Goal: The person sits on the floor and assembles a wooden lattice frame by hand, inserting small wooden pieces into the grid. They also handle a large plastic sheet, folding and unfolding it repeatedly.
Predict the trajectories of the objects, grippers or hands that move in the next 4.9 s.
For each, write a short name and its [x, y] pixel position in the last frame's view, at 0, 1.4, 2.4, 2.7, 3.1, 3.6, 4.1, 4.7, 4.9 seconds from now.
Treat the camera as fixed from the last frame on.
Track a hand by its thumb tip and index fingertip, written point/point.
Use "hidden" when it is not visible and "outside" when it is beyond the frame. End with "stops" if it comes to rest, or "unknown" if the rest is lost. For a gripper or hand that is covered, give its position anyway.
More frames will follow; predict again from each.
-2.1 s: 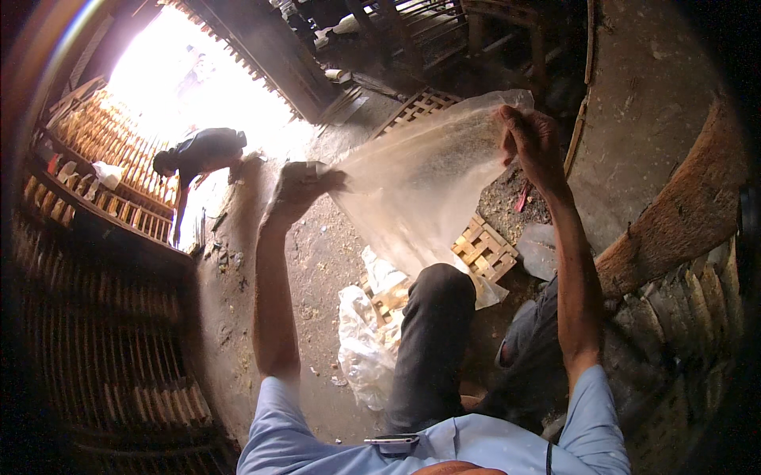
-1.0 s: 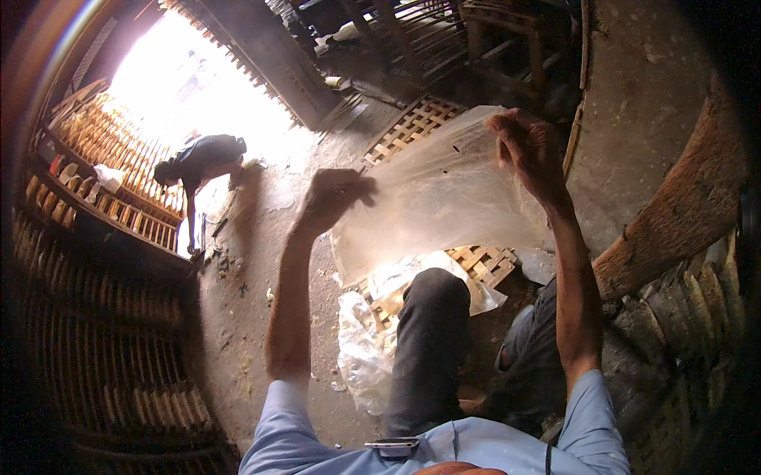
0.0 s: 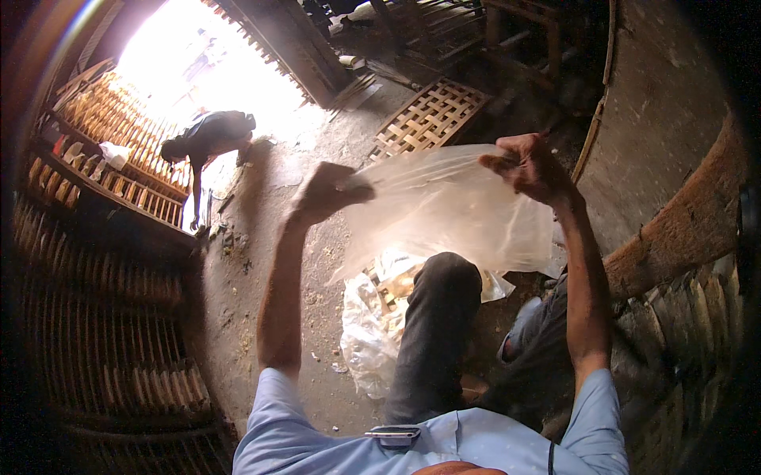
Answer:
translucent plastic sheet: [449, 208] [444, 199] [427, 206] [442, 204] [417, 207] [405, 251] [350, 64] [456, 198] [533, 230]
left hand: [364, 194]/[360, 192] [385, 168]/[388, 158] [380, 196]/[381, 193] [328, 198]/[329, 197] [310, 176]/[312, 181] [369, 286]/[368, 285] [262, 152]/[255, 147] [327, 198]/[329, 185] [378, 150]/[380, 135]
right hand: [475, 166]/[498, 170] [480, 134]/[491, 112] [464, 171]/[472, 171] [507, 128]/[511, 142] [492, 142]/[493, 144] [503, 240]/[507, 240] [500, 171]/[501, 172] [583, 186]/[579, 182] [655, 305]/[651, 286]

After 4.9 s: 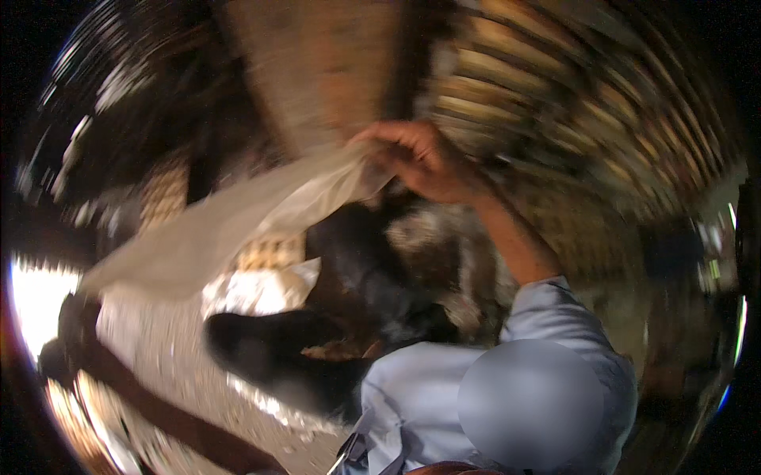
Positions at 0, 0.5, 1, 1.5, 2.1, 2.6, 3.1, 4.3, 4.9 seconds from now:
translucent plastic sheet: [232, 220] [526, 194] [529, 230] [519, 237] [532, 238] [525, 240] [508, 230] hidden hidden
crumpled whitish plastic sheet: [262, 289] [262, 289] [262, 289] [262, 289] [262, 289] [262, 289] [262, 289] [241, 332] [249, 350]
left hand: [120, 277]/[113, 265] [395, 119]/[397, 100] [477, 182]/[473, 166] [483, 246]/[470, 224] [480, 248]/[471, 248] [469, 260]/[474, 266] [485, 274]/[487, 260] [308, 347]/[290, 344] [319, 395]/[312, 386]
right hand: [372, 153]/[354, 146] [654, 197]/[652, 189] [605, 188]/[603, 178] [603, 255]/[614, 259] [611, 249]/[621, 255] [611, 240]/[614, 243] [584, 211]/[592, 209] [222, 225]/[217, 215] [243, 196]/[241, 184]

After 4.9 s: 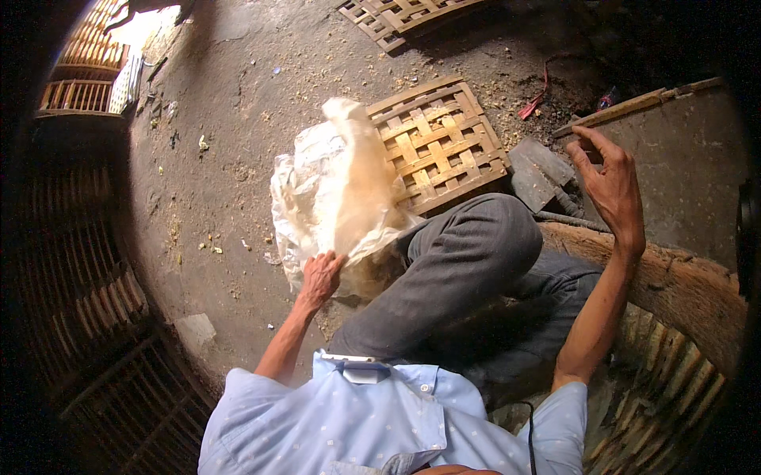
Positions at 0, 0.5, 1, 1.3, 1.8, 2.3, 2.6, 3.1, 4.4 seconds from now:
crumpled whitish plastic sheet: [357, 190] [348, 192] [348, 192] [348, 192] [348, 192] [348, 192] [348, 192] [344, 180] [339, 132]
woven bamboo lattice frame: [422, 148] [416, 141] [424, 137] [433, 133] [345, 73] [394, 76] [400, 63] [582, 62] [646, 125]
left hand: [336, 269]/[342, 258] [449, 191]/[451, 179] [448, 192]/[444, 175] [421, 149]/[410, 145] [238, 107]/[251, 102] [284, 111]/[300, 99] [298, 111]/[320, 93] [386, 220]/[386, 210] [396, 33]/[381, 25]
right hand: [574, 146]/[578, 130] [576, 149]/[578, 131] [580, 151]/[584, 132] [582, 141]/[590, 124] [552, 118]/[579, 93] [573, 100]/[556, 79] [536, 94]/[526, 76] [656, 127]/[648, 126] [660, 181]/[652, 198]

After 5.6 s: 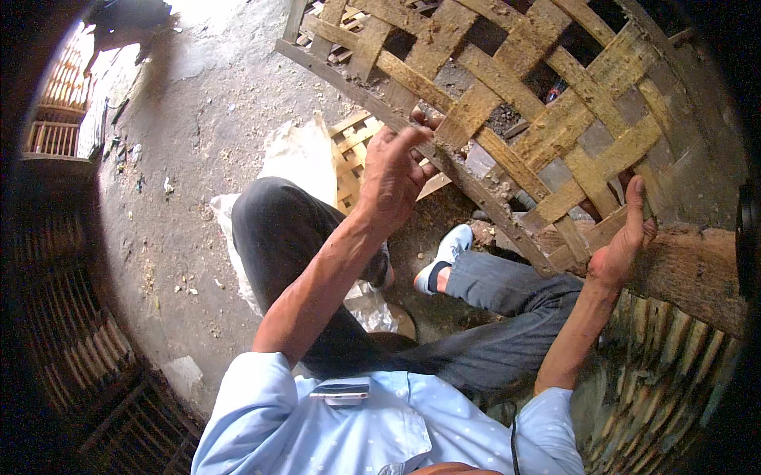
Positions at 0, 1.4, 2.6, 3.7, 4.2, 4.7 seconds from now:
woven bamboo lattice frame: [511, 101] [536, 74] [515, 75] [495, 74] [508, 78] [475, 66]
left hand: [422, 119]/[424, 116] [434, 85]/[444, 84] [347, 90]/[366, 89] [331, 92]/[334, 87] [354, 90]/[361, 93] [354, 89]/[359, 90]
right hand: [633, 180]/[628, 177] [682, 229]/[683, 209] [659, 220]/[649, 198] [654, 216]/[644, 194] [653, 218]/[645, 199] [638, 247]/[650, 198]

